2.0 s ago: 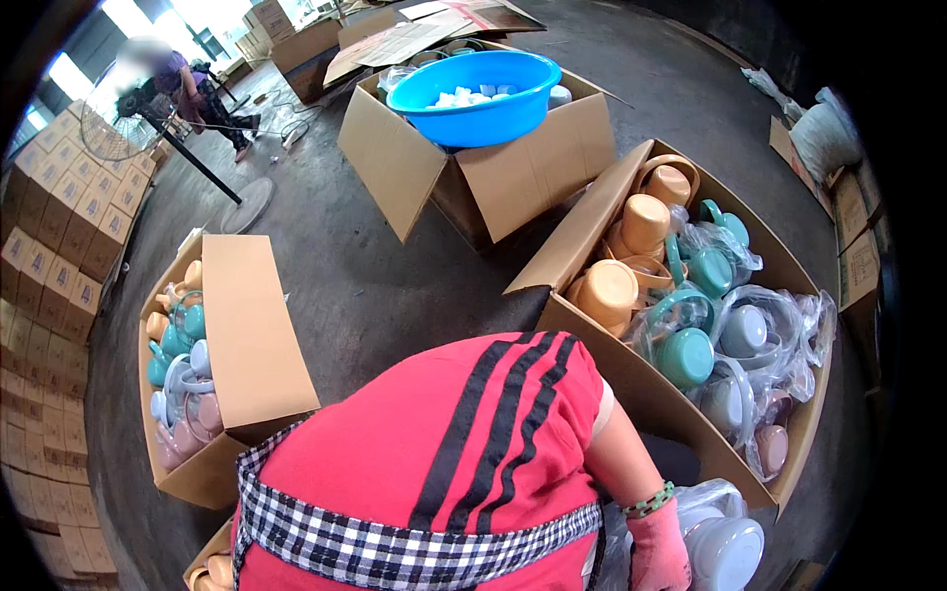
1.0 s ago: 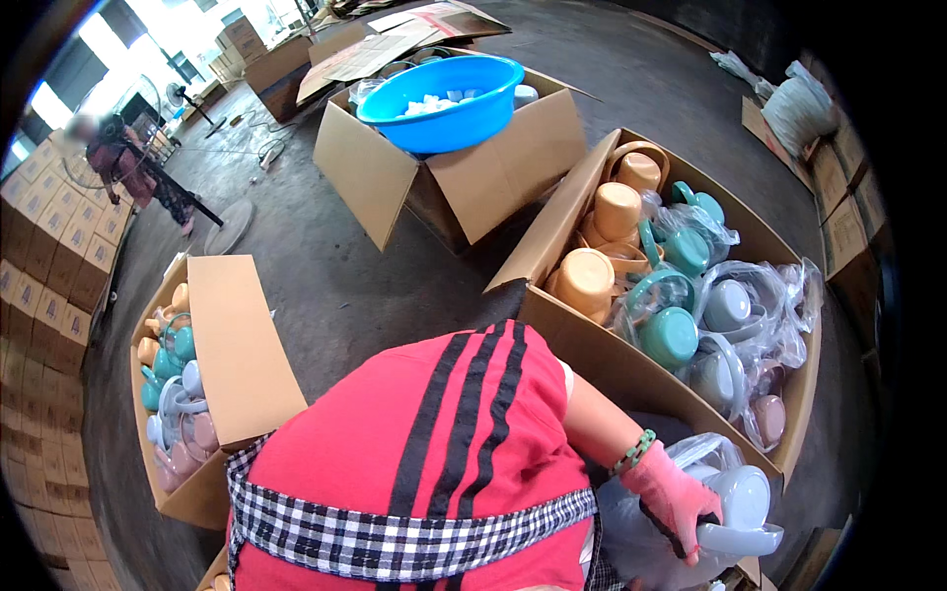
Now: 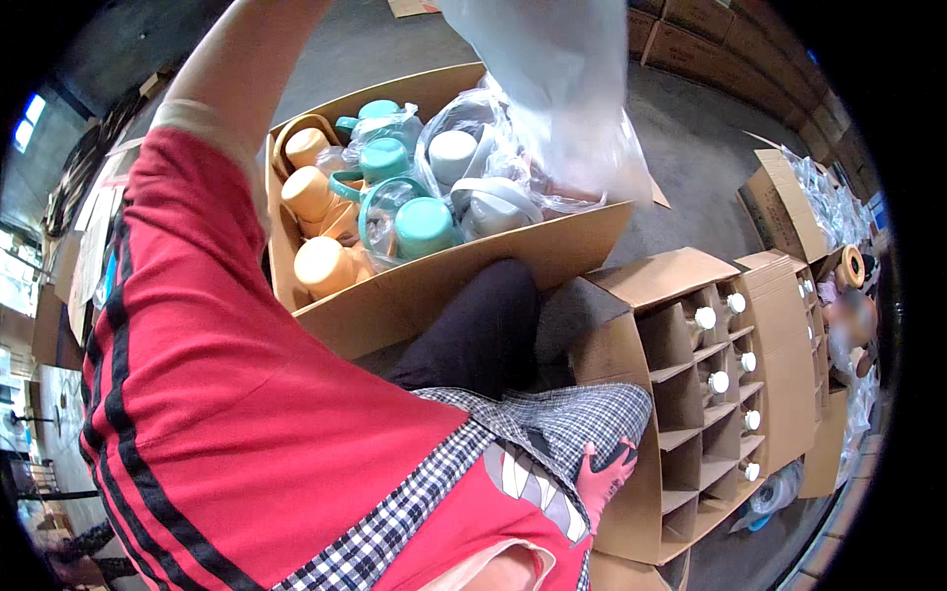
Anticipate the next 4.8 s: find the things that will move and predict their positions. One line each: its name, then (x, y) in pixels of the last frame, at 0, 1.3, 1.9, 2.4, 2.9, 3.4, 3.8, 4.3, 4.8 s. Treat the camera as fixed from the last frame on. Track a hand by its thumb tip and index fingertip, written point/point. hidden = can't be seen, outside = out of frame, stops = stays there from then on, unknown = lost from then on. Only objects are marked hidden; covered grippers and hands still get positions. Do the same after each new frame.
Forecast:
pale blue-grey thermos wrapped in clear plastic: (547, 81) (433, 118) (456, 107) stops
right hand: (591, 448)/(625, 440) (596, 464)/(627, 462) (589, 447)/(623, 445) (596, 473)/(628, 480) (594, 504)/(623, 517) (598, 497)/(626, 514) (598, 507)/(625, 521) (590, 503)/(619, 516) (609, 506)/(637, 517)

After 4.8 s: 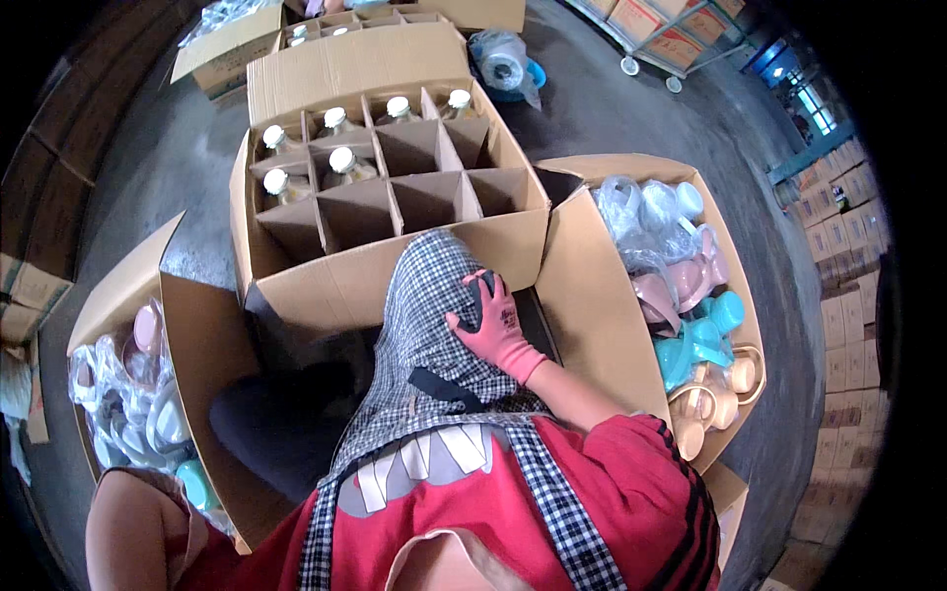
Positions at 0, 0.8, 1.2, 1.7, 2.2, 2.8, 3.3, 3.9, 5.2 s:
left hand: (245, 411)/(233, 369) (238, 363)/(233, 325) (214, 364)/(200, 331) (385, 423)/(386, 404) (390, 380)/(377, 367) (403, 397)/(390, 389) (390, 415)/(377, 398) (385, 423)/(376, 407) (409, 374)/(410, 359)
right hand: (450, 318)/(468, 278) (480, 333)/(505, 299) (498, 353)/(528, 324) (469, 337)/(485, 305) (473, 328)/(491, 295) (460, 330)/(472, 294) (447, 336)/(463, 298) (642, 238)/(664, 227) (600, 231)/(611, 235)

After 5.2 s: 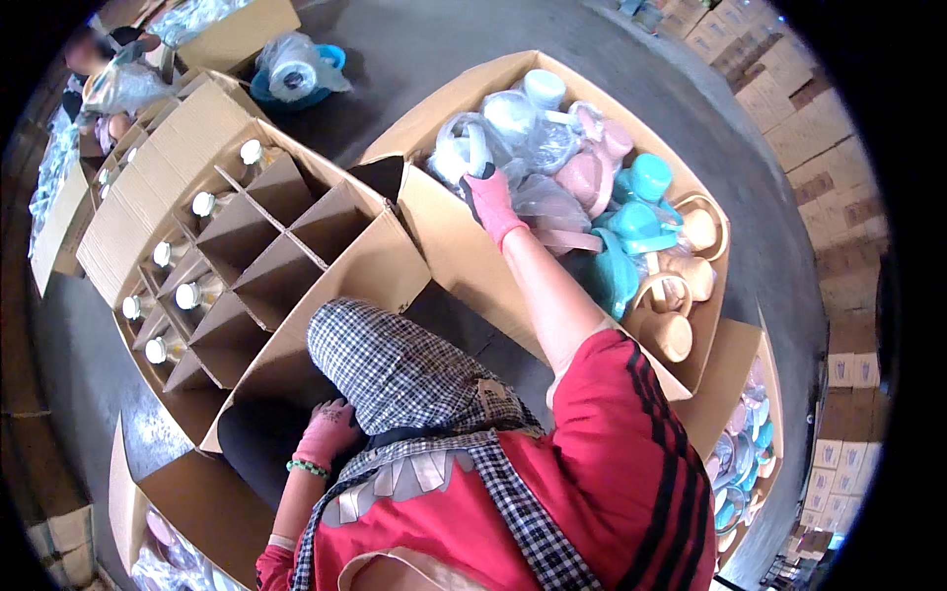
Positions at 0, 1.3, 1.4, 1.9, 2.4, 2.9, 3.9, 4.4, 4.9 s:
pale blue-grey thermos with copper ring: (466, 149) (238, 419) (238, 417) (306, 376) (315, 361) (329, 369) (261, 445) (300, 445) (347, 494)
clear plastic bag: (457, 154) (254, 498) (247, 493) (296, 422) (333, 411) (316, 403) (265, 469) (287, 453) (307, 522)
left hand: (362, 425)/(356, 409) (329, 497)/(278, 460) (307, 497)/(267, 457) (206, 333)/(236, 310) (220, 346)/(239, 321) (237, 421)/(221, 408) (226, 438)/(218, 396) (272, 415)/(241, 398) (311, 492)/(242, 415)
right hand: (458, 174)/(475, 167) (249, 536)/(143, 431) (275, 541)/(161, 455) (411, 555)/(377, 552) outside/(385, 503) (365, 509)/(235, 339) (287, 522)/(138, 417) (335, 526)/(320, 243) (358, 478)/(305, 433)

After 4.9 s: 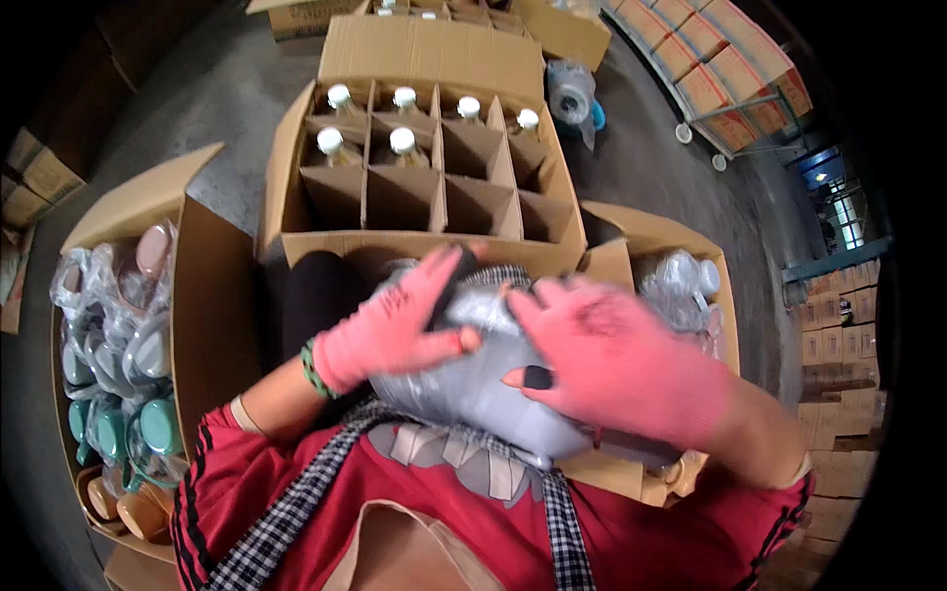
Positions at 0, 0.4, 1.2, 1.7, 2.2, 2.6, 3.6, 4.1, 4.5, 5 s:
pale blue-grey thermos with copper ring: (496, 377) (508, 341) (430, 308) (428, 299) (429, 289) (437, 296) (456, 292) (452, 327) (470, 314) (520, 274)
clear plastic bag: (436, 369) (438, 328) (358, 276) (360, 274) (394, 241) (369, 231) (401, 241) (348, 215) (418, 281) (473, 175)
left hand: (471, 350)/(467, 248) (363, 304)/(357, 291) (197, 209)/(223, 191) (225, 217)/(233, 212) (358, 242)/(338, 161) (388, 211)/(404, 189) (280, 137)/(280, 112) (444, 293)/(470, 251) (317, 197)/(302, 149) (450, 291)/(451, 217)
right hand: (542, 367)/(541, 305) (557, 320)/(580, 229) (537, 338)/(565, 278) (509, 303)/(546, 229) (511, 311)/(527, 265) (522, 320)/(560, 250) (604, 306)/(602, 244) (518, 350)/(533, 249) (595, 329)/(602, 260) (612, 281)/(602, 292)

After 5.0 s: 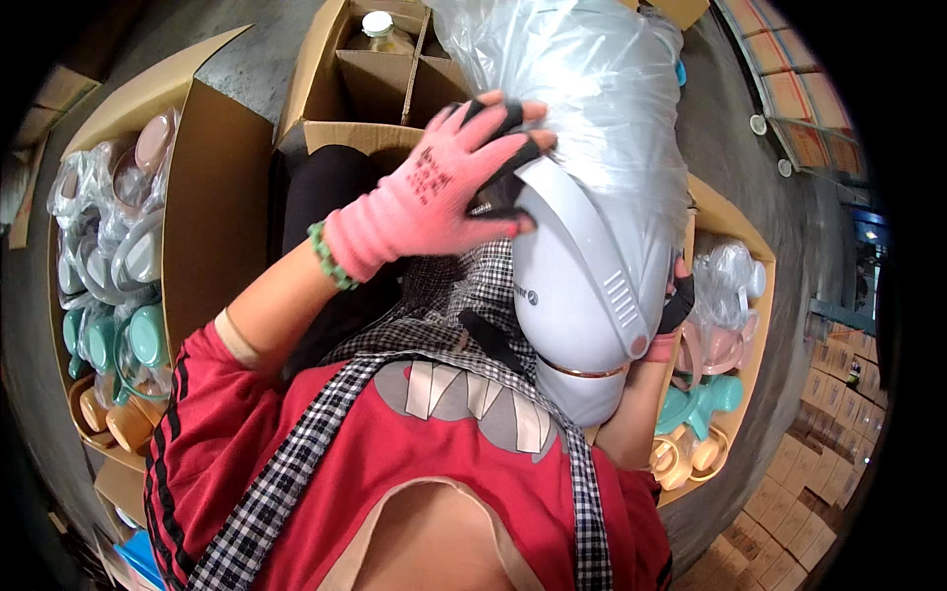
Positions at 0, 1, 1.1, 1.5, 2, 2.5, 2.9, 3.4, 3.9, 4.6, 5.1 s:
pale blue-grey thermos with copper ring: (592, 222) (545, 237) (525, 239) (540, 228) (566, 208) (526, 227) (495, 249) (488, 254) (527, 249) (525, 283) (541, 278)
clear plastic bag: (577, 89) (500, 165) (472, 168) (502, 144) (542, 114) (487, 142) (441, 142) (411, 149) (447, 131) (419, 137) (462, 139)
left hand: (511, 222)/(537, 132) (456, 333)/(450, 296) (436, 320)/(430, 290) (412, 203)/(413, 175) (464, 166)/(489, 173) (382, 222)/(408, 190) (315, 65)/(311, 58) (171, 112)/(195, 84) (432, 199)/(465, 157) (595, 279)/(604, 243) (661, 277)/(659, 257)
right hand: (679, 259)/(666, 267) (662, 263)/(659, 223) (662, 260)/(659, 213) (676, 297)/(700, 228) (692, 278)/(698, 240) (675, 282)/(685, 219) (622, 301)/(654, 210) (625, 332)/(693, 246) (576, 329)/(657, 244) (463, 390)/(433, 349) (454, 388)/(423, 346)

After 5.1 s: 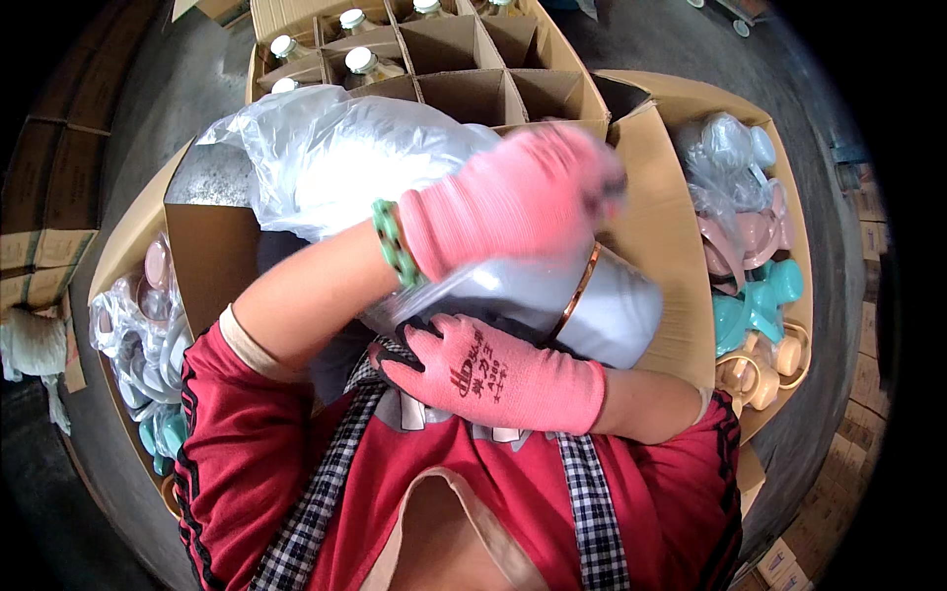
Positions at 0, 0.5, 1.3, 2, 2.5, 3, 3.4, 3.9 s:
pale blue-grey thermos with copper ring: (481, 244) (463, 220) (395, 175) (422, 170) (386, 186) (400, 191) (411, 182) (384, 183)
clear plastic bag: (348, 163) (294, 204) (314, 287) (351, 312) stops
left hand: (600, 181)/(590, 162) (259, 219)/(261, 182) (419, 355)/(431, 332) (323, 94)/(340, 80) (318, 149)/(294, 104) (297, 111)/(311, 93) (353, 135)/(341, 105) (351, 148)/(306, 89)
right hand: (436, 380)/(392, 350) (516, 325)/(488, 264) (420, 320)/(422, 270) (485, 53)/(467, 57) (473, 100)/(469, 64) (490, 109)/(474, 65) (481, 71)/(462, 65) (458, 76)/(445, 64)

